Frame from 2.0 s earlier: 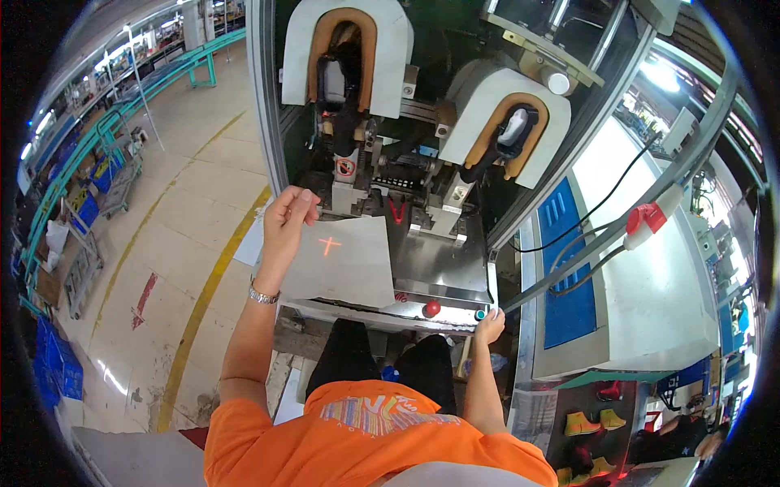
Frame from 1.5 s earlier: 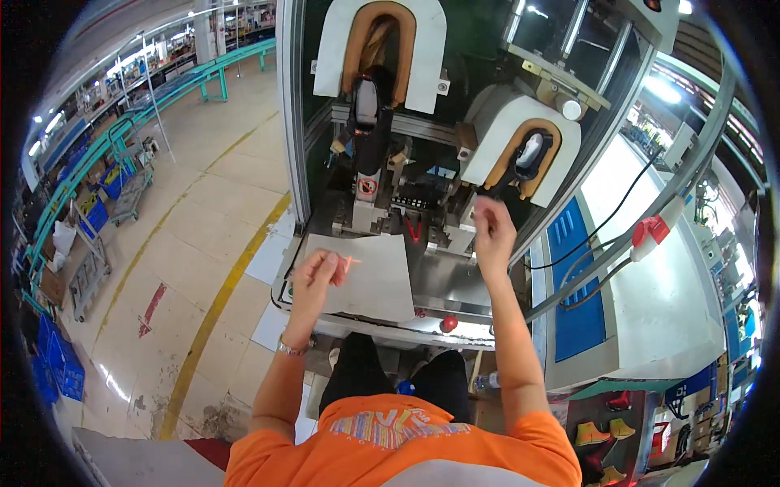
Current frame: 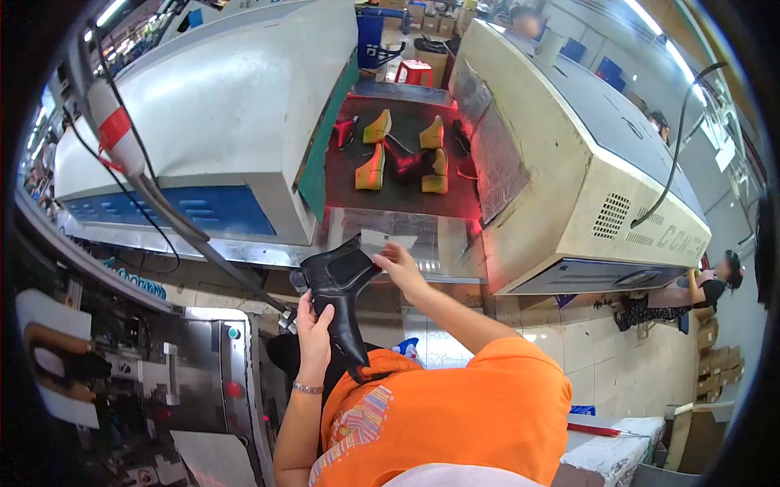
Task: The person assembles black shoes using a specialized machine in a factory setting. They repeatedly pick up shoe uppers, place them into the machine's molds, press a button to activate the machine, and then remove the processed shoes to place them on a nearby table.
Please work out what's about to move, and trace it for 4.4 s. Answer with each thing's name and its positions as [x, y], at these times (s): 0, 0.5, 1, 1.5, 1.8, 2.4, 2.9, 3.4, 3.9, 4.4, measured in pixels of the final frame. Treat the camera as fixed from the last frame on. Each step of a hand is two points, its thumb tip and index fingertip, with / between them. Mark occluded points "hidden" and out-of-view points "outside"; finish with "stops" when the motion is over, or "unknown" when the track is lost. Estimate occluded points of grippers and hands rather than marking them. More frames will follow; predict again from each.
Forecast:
black boot upper: [339, 290] [358, 264] [333, 162] [333, 162] [333, 162] hidden hidden hidden hidden hidden
black boot upper: [406, 161] [406, 161] [406, 161] [406, 161] [414, 176] [226, 358] [203, 475] outside hidden hidden
left hand: [330, 307]/[318, 288] [332, 269]/[329, 264] [287, 355]/[285, 347] [292, 439]/[290, 434] [284, 417]/[283, 410] [181, 360]/[208, 339] [171, 466]/[179, 451] outside unknown
right hand: [369, 269]/[381, 249] [385, 249]/[374, 242] [352, 215]/[356, 192] [409, 169]/[419, 160] [418, 165]/[425, 161] [262, 268]/[256, 274] [180, 407]/[177, 409] outside/[177, 485] unknown

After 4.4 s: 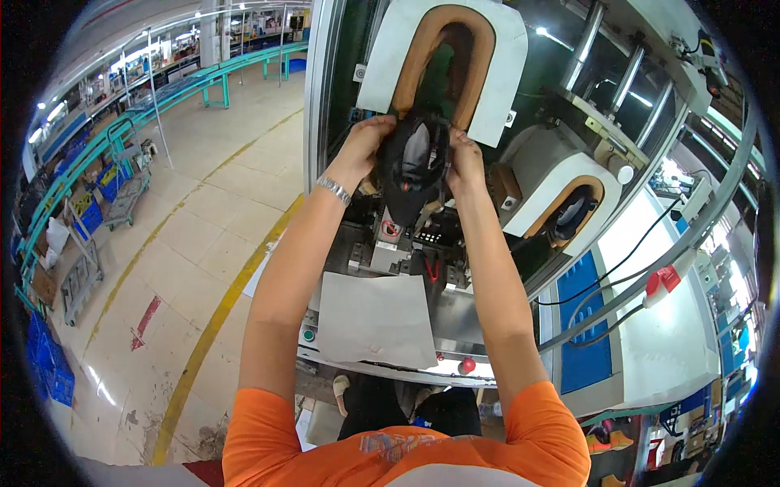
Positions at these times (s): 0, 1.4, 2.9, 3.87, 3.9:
black boot upper: [561, 225] [561, 225] [561, 225] [572, 331] [563, 337]
left hand: [389, 124]/[397, 119] [387, 208]/[407, 187] [297, 277]/[290, 257] [518, 397]/[515, 346] [522, 403]/[517, 353]
right hand: [447, 129]/[444, 127] [411, 203]/[403, 201] [522, 306]/[523, 298] [612, 348]/[617, 331] [592, 351]/[595, 336]

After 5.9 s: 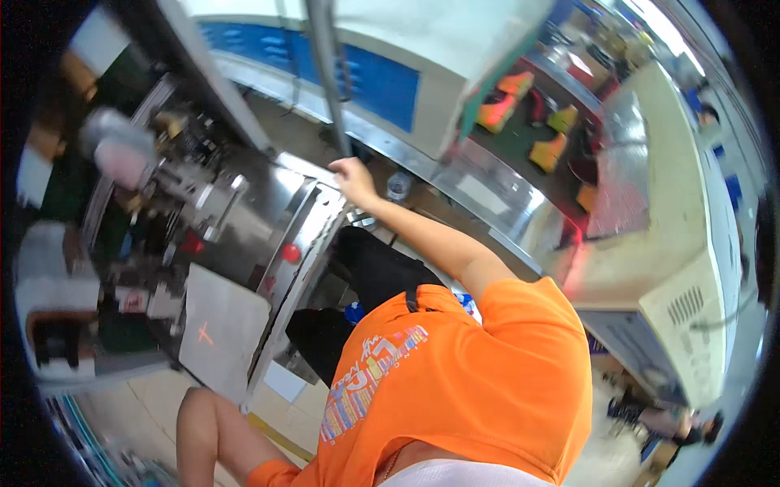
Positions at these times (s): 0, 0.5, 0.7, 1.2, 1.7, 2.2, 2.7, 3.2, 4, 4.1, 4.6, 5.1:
white sheet of card: [223, 331] [223, 331] [223, 332] outside outside [382, 484] [353, 469] outside [364, 465] [364, 479] outside [343, 457]
left hand: [279, 486]/[287, 465] [220, 370]/[216, 373] [264, 363]/[282, 358] [214, 473]/[210, 456] outside outside outside outside [326, 486]/[325, 485] outside [300, 485]/[299, 481] [297, 479]/[295, 478]
right hand: [340, 176]/[337, 167] [282, 216]/[275, 203] [262, 292]/[258, 278] [309, 385]/[290, 388] [267, 318]/[254, 320] [258, 297]/[249, 299] [264, 293]/[255, 292] stops

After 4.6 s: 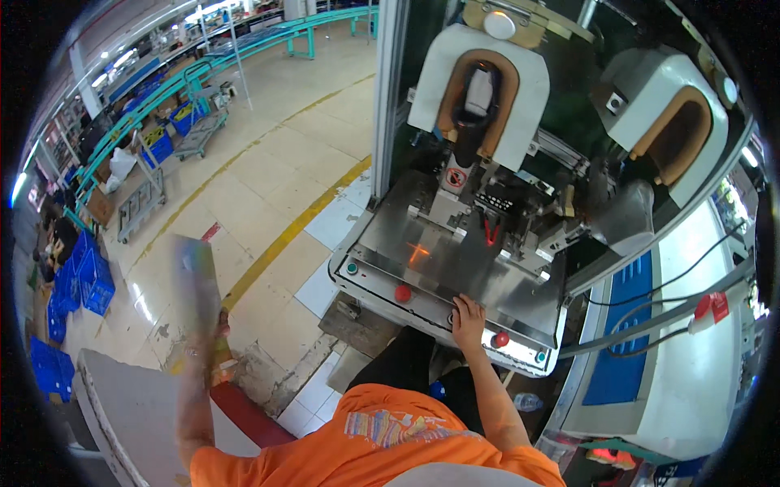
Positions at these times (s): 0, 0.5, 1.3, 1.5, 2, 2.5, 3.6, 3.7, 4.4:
black boot upper: [475, 107] [475, 107] [475, 107] [475, 107] [475, 107] [475, 107] [495, 100] [523, 140] [582, 348]
white sheet of card: [197, 310] [267, 368] [253, 348] [207, 285] [255, 361] [297, 321] [417, 277] [422, 270] [439, 275]
left hand: [239, 323]/[240, 319] [241, 316]/[240, 313] [245, 304]/[248, 294] [253, 300]/[255, 295] [256, 311]/[255, 306] [267, 281]/[270, 272] [407, 249]/[412, 220] [409, 280]/[417, 256] [518, 329]/[530, 306]
right hand: [456, 311]/[456, 300] [453, 312]/[454, 300] [453, 313]/[455, 300] [452, 313]/[454, 301] [452, 311]/[453, 300] [484, 285]/[488, 274] [558, 50]/[558, 37] [624, 106]/[628, 91] [637, 337]/[641, 327]

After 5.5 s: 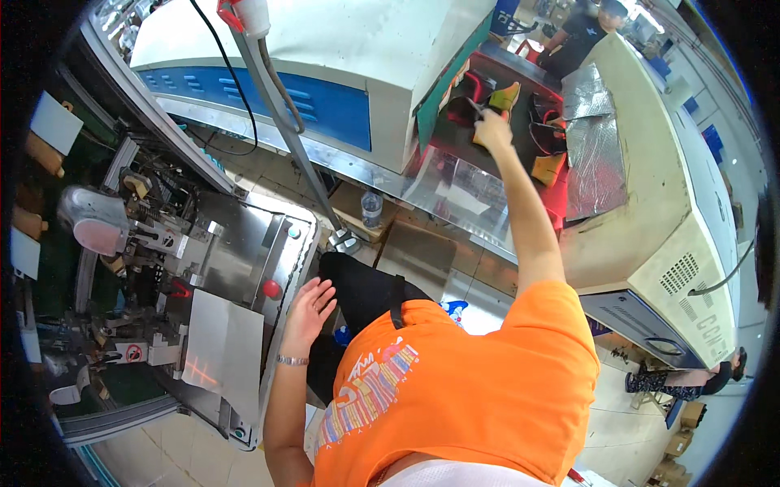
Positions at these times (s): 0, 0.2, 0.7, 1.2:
left hand: [314, 289]/[318, 282] [294, 315]/[302, 313] [231, 373]/[242, 376] [228, 438]/[227, 441]
right hand: [478, 124]/[479, 122] [408, 188]/[410, 185] [287, 210]/[290, 202] [285, 216]/[289, 212]

